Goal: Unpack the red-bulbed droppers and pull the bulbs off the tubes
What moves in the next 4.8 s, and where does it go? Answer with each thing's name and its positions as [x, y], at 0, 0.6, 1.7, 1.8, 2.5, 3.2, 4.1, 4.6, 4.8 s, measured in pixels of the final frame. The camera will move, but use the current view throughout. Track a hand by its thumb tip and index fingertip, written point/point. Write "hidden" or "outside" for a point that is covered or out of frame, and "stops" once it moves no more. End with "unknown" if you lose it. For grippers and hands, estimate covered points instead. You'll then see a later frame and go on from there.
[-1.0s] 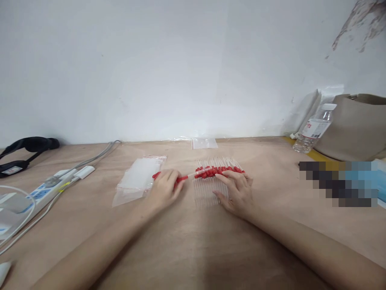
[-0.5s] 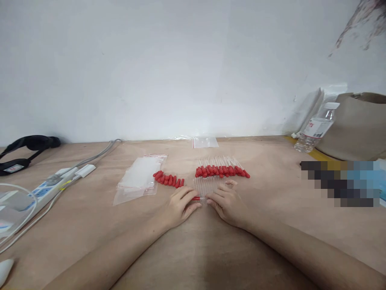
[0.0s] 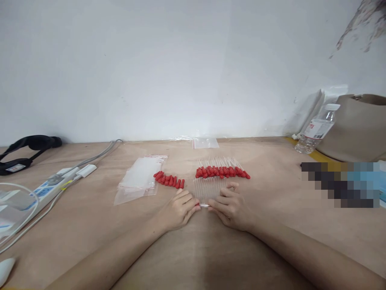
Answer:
red rubber bulb: [197, 205] [162, 167] [158, 175] hidden hidden hidden hidden hidden hidden
clear dropper tube: [205, 205] [211, 181] hidden hidden hidden hidden hidden hidden hidden
red rubber bulb: hidden hidden hidden hidden [198, 171] [199, 194] [199, 203] [201, 207] [182, 184]
clear dropper tube: hidden hidden hidden hidden [199, 163] [211, 192] [207, 205] [210, 208] [224, 188]
left hand: [199, 207]/[198, 206] [162, 172]/[166, 162] [166, 172]/[168, 168] [176, 174]/[178, 170] [202, 173]/[200, 171] [193, 199]/[197, 197] [201, 203]/[200, 206] [200, 206]/[200, 208] [183, 187]/[186, 189]
right hand: [211, 207]/[209, 207] [223, 188]/[215, 181] [205, 202]/[209, 193] [206, 200]/[208, 191] [213, 194]/[211, 194] [213, 194]/[209, 183] [214, 208]/[211, 208] [226, 210]/[214, 211] [234, 193]/[226, 190]

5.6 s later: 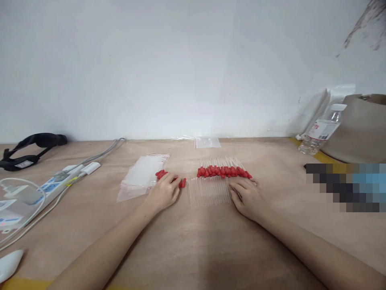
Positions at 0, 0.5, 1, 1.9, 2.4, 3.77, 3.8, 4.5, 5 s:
red rubber bulb: hidden hidden [200, 170] [200, 194] [201, 205] hidden hidden hidden hidden
clear dropper tube: hidden hidden [201, 162] [212, 196] [208, 205] [233, 191] [233, 191] hidden hidden
left hand: [178, 184]/[183, 182] [184, 183]/[186, 180] [206, 170]/[200, 171] [199, 197]/[199, 194] [204, 205]/[203, 205] [182, 186]/[182, 183] [189, 195]/[189, 190] [203, 183]/[203, 176] [204, 172]/[203, 171]
right hand: [235, 190]/[229, 186] [234, 189]/[227, 184] [235, 188]/[228, 180] [215, 199]/[213, 196] [215, 206]/[213, 206] [240, 187]/[233, 183] stops

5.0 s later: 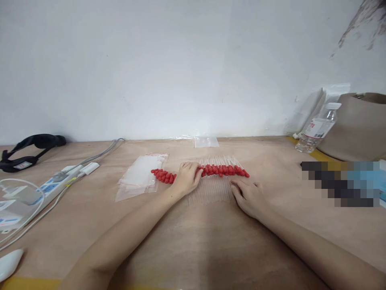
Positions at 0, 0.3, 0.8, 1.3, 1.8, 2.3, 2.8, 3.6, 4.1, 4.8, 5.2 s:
red rubber bulb: [198, 170] [197, 187] [203, 203] [205, 204] [204, 209] [175, 183] [154, 165] [153, 172] [153, 172] hidden hidden
clear dropper tube: [199, 162] [210, 181] [215, 205] [212, 205] [211, 209] [217, 206] [238, 184] [233, 192] hidden hidden hidden
red rubber bulb: hidden hidden hidden hidden hidden hidden hidden [197, 170] [192, 169] [203, 199] [205, 207]
clear dropper tube: hidden hidden hidden hidden hidden hidden hidden [199, 161] [199, 160] [214, 200] [210, 207]
left hand: [201, 171]/[201, 170] [191, 192]/[194, 189] [193, 204]/[199, 206] [207, 205]/[208, 204] [205, 210]/[205, 210] [200, 211]/[200, 215] [156, 164]/[157, 161] [200, 174]/[199, 168] [191, 174]/[192, 173] [203, 205]/[206, 194] [206, 209]/[204, 209]
right hand: [235, 187]/[231, 183] [230, 187]/[230, 173] [218, 211]/[212, 203] [214, 206]/[211, 204] [218, 209]/[214, 209] [232, 206]/[223, 203] [244, 187]/[239, 182] [237, 187]/[231, 184] [238, 184]/[236, 172] [218, 200]/[213, 199] [217, 207]/[214, 207]

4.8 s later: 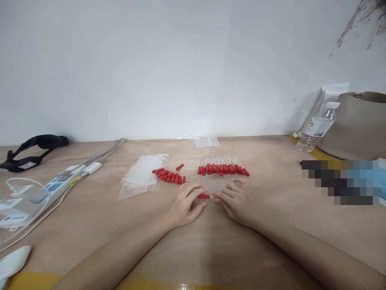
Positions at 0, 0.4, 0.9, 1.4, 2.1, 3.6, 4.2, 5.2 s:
red rubber bulb: [204, 197] [206, 204] [183, 185] [170, 171] hidden hidden hidden hidden
clear dropper tube: [215, 197] [212, 205] [233, 187] [242, 182] [235, 190] hidden hidden hidden
red rubber bulb: [180, 167] [180, 167] [180, 167] [180, 167] [179, 164] [205, 202] [206, 209] [151, 159]
clear dropper tube: [188, 160] [188, 160] [188, 160] [188, 160] [187, 159] [211, 202] [212, 210] [242, 179]
left hand: [204, 203]/[207, 192] [207, 206]/[205, 206] [186, 187]/[187, 189] [176, 172]/[176, 171] [180, 164]/[177, 162] [207, 202]/[205, 202] [206, 209]/[204, 210] [153, 158]/[153, 162]
right hand: [219, 198]/[215, 197] [218, 205]/[215, 205] [241, 190]/[234, 187] [248, 184]/[243, 179] [238, 186]/[234, 184] [215, 202]/[213, 204] [219, 210]/[216, 208] [244, 181]/[239, 176]

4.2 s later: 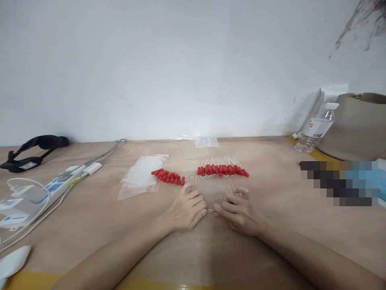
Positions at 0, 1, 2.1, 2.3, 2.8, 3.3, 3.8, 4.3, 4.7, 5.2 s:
red rubber bulb: [205, 209] [151, 159] hidden hidden hidden hidden hidden hidden hidden hidden
clear dropper tube: [211, 210] [241, 179] [239, 190] hidden hidden hidden hidden hidden hidden hidden
red rubber bulb: hidden hidden hidden [200, 168] [193, 185] [201, 198] [204, 205] [175, 181] [158, 167] hidden
clear dropper tube: hidden hidden hidden [201, 161] [207, 184] [211, 199] [211, 206] [238, 178] [245, 186] [241, 190]
left hand: [205, 210]/[203, 211] [153, 158]/[153, 163] [203, 173]/[200, 169] [203, 171]/[199, 171] [190, 189]/[190, 187] [202, 201]/[204, 195] [206, 206]/[201, 207] [175, 172]/[176, 176] [162, 166]/[158, 168] [181, 163]/[178, 160]
right hand: [218, 210]/[215, 209] [244, 181]/[239, 177] [240, 183]/[235, 180] [240, 182]/[235, 181] [233, 189]/[232, 171] [217, 199]/[214, 200] [218, 205]/[215, 205] [242, 184]/[239, 183] [248, 186]/[245, 182] [243, 184]/[237, 182]

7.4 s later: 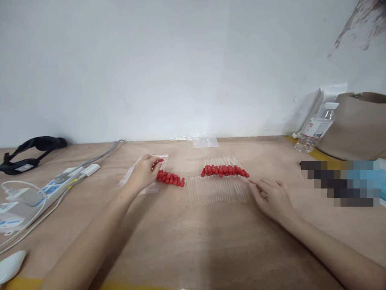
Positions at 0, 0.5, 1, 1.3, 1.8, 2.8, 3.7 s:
clear dropper tube: [249, 181] [246, 187] [244, 193] hidden hidden hidden hidden
red rubber bulb: hidden hidden hidden [203, 167] [193, 163] [209, 214] [178, 180]
clear dropper tube: hidden hidden hidden [206, 161] [204, 158] [216, 214] [248, 183]
left hand: [162, 163]/[163, 163] [164, 164]/[161, 166] [209, 175]/[202, 170] [210, 177]/[206, 168] [196, 165]/[196, 163] [212, 217]/[209, 214] [178, 180]/[177, 189]
right hand: [253, 186]/[248, 182] [249, 187]/[245, 183] [245, 186]/[245, 194] [245, 186]/[245, 195] [244, 185]/[244, 192] [221, 215]/[219, 217] [250, 187]/[245, 185]

